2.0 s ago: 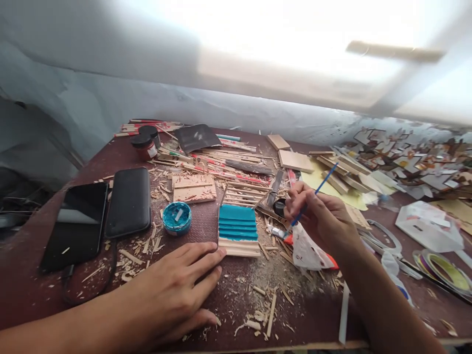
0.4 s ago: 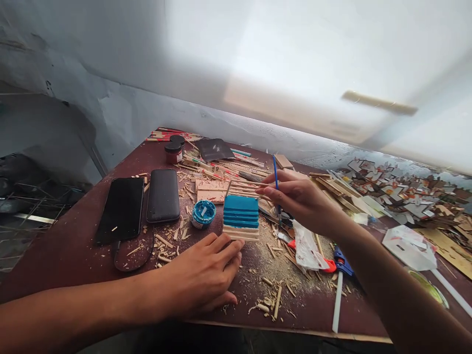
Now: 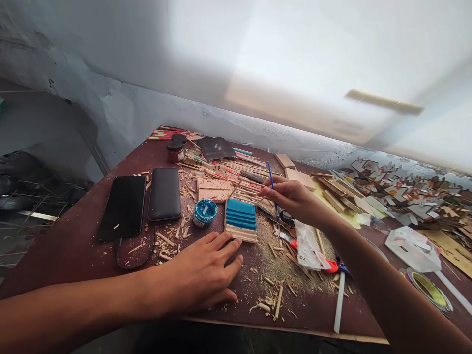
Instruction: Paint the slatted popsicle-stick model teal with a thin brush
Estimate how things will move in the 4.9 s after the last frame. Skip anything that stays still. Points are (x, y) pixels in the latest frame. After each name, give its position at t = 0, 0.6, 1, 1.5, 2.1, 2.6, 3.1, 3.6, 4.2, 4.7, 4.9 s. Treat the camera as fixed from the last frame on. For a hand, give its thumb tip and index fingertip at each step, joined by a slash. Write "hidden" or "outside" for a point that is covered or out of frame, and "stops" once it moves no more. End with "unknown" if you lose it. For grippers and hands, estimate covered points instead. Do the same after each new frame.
thin blue paintbrush: (273, 189) (266, 187) (282, 179) (240, 189) (266, 187) (301, 206) (311, 218) (303, 218) (297, 218) stops
left hand: (240, 300)/(240, 259) (242, 300)/(238, 256) (242, 298)/(238, 255) (243, 300)/(238, 256) (243, 298)/(239, 257) (242, 305)/(242, 258) (224, 270)/(237, 257) (223, 264)/(237, 258) stops
right hand: (260, 190)/(260, 204) (253, 187)/(255, 201) (266, 181)/(262, 192) (218, 192)/(218, 205) (243, 189)/(239, 203) (287, 203)/(280, 212) (283, 216)/(280, 220) (281, 218)/(279, 220) (278, 218)/(278, 220) stops

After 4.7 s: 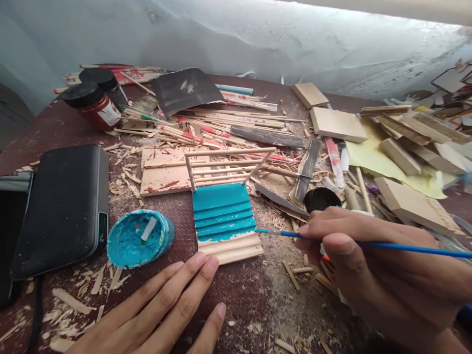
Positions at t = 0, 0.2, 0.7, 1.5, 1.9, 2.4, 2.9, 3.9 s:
thin blue paintbrush: (369, 245) (370, 245) (362, 238) (358, 236) (359, 235) (352, 212) (353, 219) (357, 213)
left hand: (189, 326)/(222, 305) (189, 324)/(223, 305) (194, 329)/(225, 306) (190, 327)/(224, 304) (195, 329)/(224, 305) (196, 339)/(224, 306) stops
right hand: (307, 232)/(310, 245) (303, 232)/(310, 247) (298, 230)/(290, 236) (278, 230)/(275, 239) (286, 235)/(280, 243) (288, 215)/(283, 227) (287, 226)/(279, 233) (294, 215)/(294, 235)

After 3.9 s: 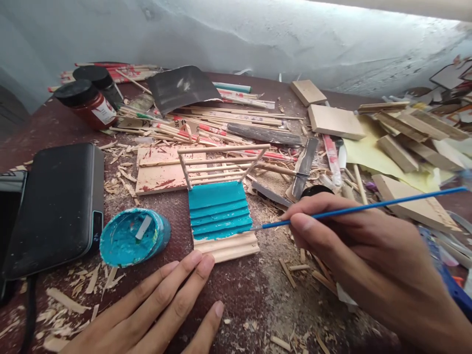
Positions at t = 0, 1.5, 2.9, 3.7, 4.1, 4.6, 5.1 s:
thin blue paintbrush: (353, 209) (384, 214) (273, 217) (298, 217) (282, 230) (293, 220) (298, 230)
left hand: (194, 334)/(222, 303) (188, 331)/(221, 308) (193, 338)/(211, 305) (194, 352)/(211, 307) (194, 351)/(213, 307) (195, 352)/(212, 308) outside/(211, 307)
right hand: (290, 213)/(290, 232) (308, 209)/(306, 226) (236, 216)/(232, 233) (252, 214)/(250, 230) (243, 228)/(236, 243) (252, 220)/(247, 235) (259, 233)/(248, 240)

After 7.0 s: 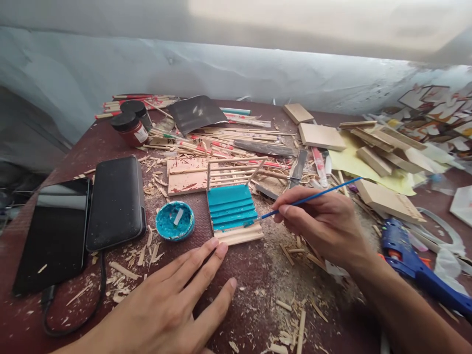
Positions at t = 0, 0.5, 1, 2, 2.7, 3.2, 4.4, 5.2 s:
thin blue paintbrush: (304, 201) (309, 207) (317, 205) (316, 194) (409, 230) (284, 238) (233, 203) (199, 200)
left hand: (220, 335)/(230, 283) outside/(231, 283) (221, 353)/(230, 282) (222, 353)/(230, 282) outside/(235, 277) outside/(236, 279) outside/(237, 270) (229, 349)/(233, 269)
right hand: (277, 207)/(272, 213) (282, 213)/(276, 216) (289, 213)/(279, 220) (291, 199)/(286, 202) (322, 200)/(303, 205) (278, 227)/(261, 235) (179, 203)/(189, 228) unknown

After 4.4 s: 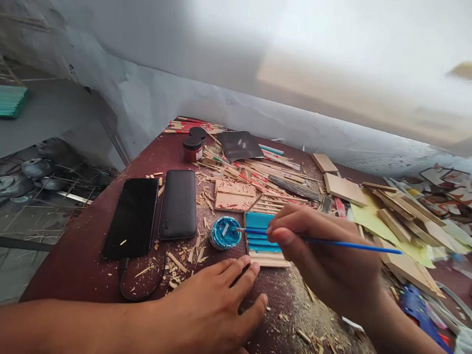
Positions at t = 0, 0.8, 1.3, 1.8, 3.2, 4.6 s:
thin blue paintbrush: (317, 241) (265, 227) stops
crumpled white tissue: (369, 314) (369, 314) (360, 297) (367, 293) (394, 320) (394, 320)
dark sandpaper strip: (306, 237) (306, 237) (306, 237) (306, 237) hidden (294, 256)

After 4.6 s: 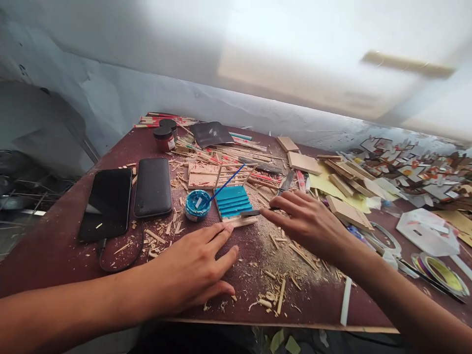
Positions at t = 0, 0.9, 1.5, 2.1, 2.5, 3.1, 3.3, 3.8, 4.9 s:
thin blue paintbrush: (226, 183) (226, 183) (222, 185) (332, 166) (327, 194) (309, 200) (305, 203) (305, 202) (306, 207)
dark sandpaper strip: (258, 211) (294, 183) (300, 182) stops
left hand: (235, 296)/(237, 249) (236, 297)/(236, 250) (238, 294)/(237, 248) (237, 297)/(237, 252) (237, 296)/(237, 251) (229, 272)/(234, 248) (217, 265)/(234, 253) stops
right hand: (277, 216)/(264, 213) (299, 189)/(292, 174) (211, 189)/(216, 198) (335, 157)/(333, 166) (311, 188)/(312, 182) (290, 198)/(293, 198) (285, 205)/(296, 205) (283, 205)/(296, 207) (281, 210)/(293, 211)

